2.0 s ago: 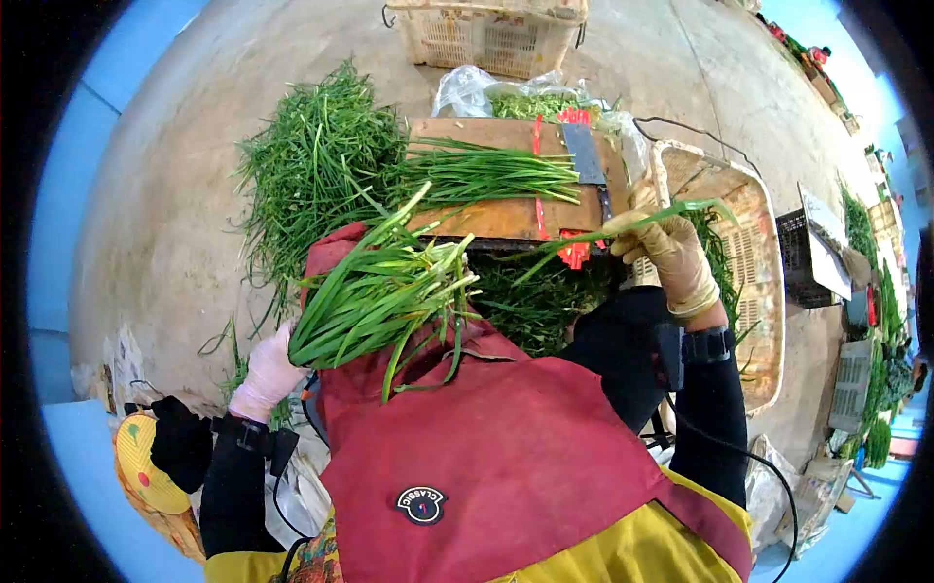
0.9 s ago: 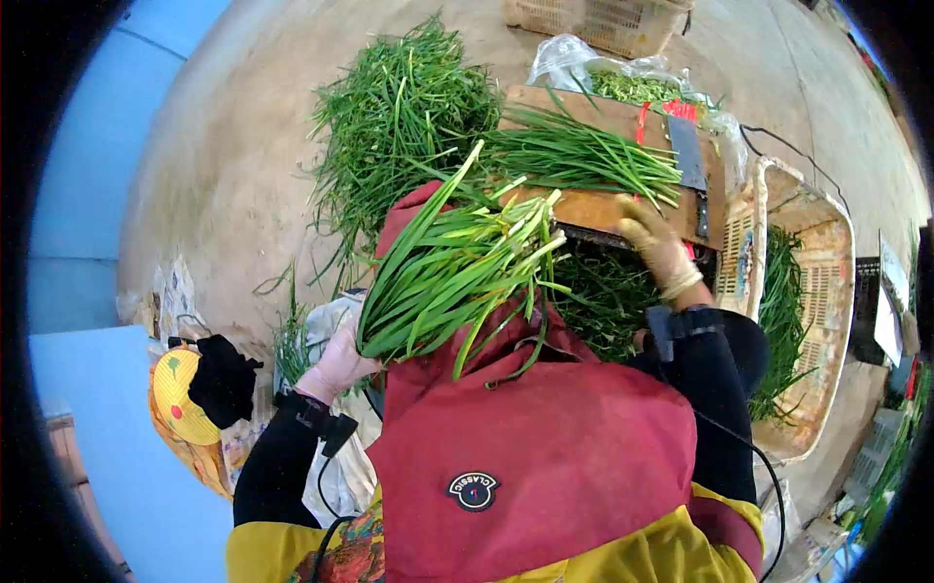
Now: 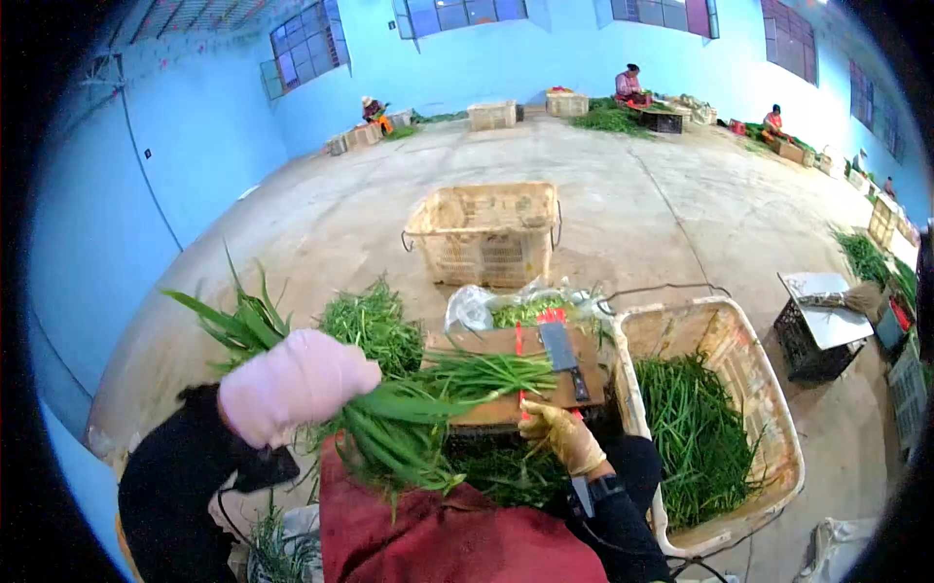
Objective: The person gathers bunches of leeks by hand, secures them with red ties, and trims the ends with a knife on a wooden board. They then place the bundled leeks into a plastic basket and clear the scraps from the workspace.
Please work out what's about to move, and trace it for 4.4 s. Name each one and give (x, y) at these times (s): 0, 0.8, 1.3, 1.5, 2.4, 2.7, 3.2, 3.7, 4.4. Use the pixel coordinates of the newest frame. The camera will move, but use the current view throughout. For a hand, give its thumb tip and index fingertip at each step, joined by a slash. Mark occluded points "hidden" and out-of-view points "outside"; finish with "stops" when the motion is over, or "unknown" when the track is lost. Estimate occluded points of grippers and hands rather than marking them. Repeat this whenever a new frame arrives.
bunch of green leeks: (391, 423) (377, 421) (363, 471) (362, 470) (352, 470) (366, 475) (367, 472) (374, 471) (377, 468)
left hand: (340, 387)/(346, 383) (296, 372)/(311, 353) (302, 502)/(308, 481) (312, 506)/(316, 493) (313, 492)/(316, 475) (314, 501)/(315, 485) (328, 514)/(330, 503) (335, 513)/(337, 503) (333, 505)/(337, 499)
right hand: (544, 405)/(523, 406) (449, 403)/(422, 427) (510, 405)/(503, 422) (435, 444)/(441, 447) (390, 457)/(404, 454) (495, 465)/(503, 463) (412, 475)/(396, 458) (480, 474)/(480, 458) (478, 417)/(468, 423)

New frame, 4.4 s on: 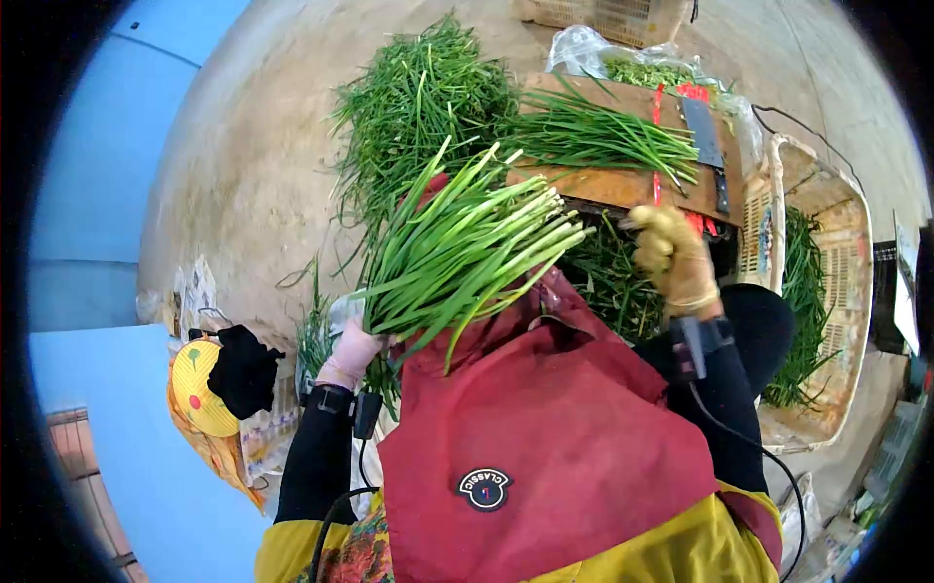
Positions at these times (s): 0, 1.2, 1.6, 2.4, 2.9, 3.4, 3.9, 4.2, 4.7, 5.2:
bunch of green leeks: (457, 258) (443, 263) (435, 266) (438, 254) (428, 252) (418, 212) (460, 224) (459, 215) (488, 245) (489, 291)
left hand: (393, 320)/(399, 308) (377, 309)/(374, 286) (366, 306)/(364, 285) (345, 289)/(345, 265) (347, 250)/(354, 225) (312, 211)/(323, 182) (339, 184)/(371, 142) (329, 164)/(360, 125) (362, 270)/(420, 250) (382, 348)/(432, 335)
right hand: (649, 214)/(630, 220) (532, 241)/(549, 219) (510, 233)/(516, 233) (603, 211)/(541, 231) (607, 276)/(526, 250) (601, 299)/(596, 282) (556, 208)/(539, 201) (594, 264)/(597, 257) (615, 222)/(609, 220) (614, 198)/(609, 196)

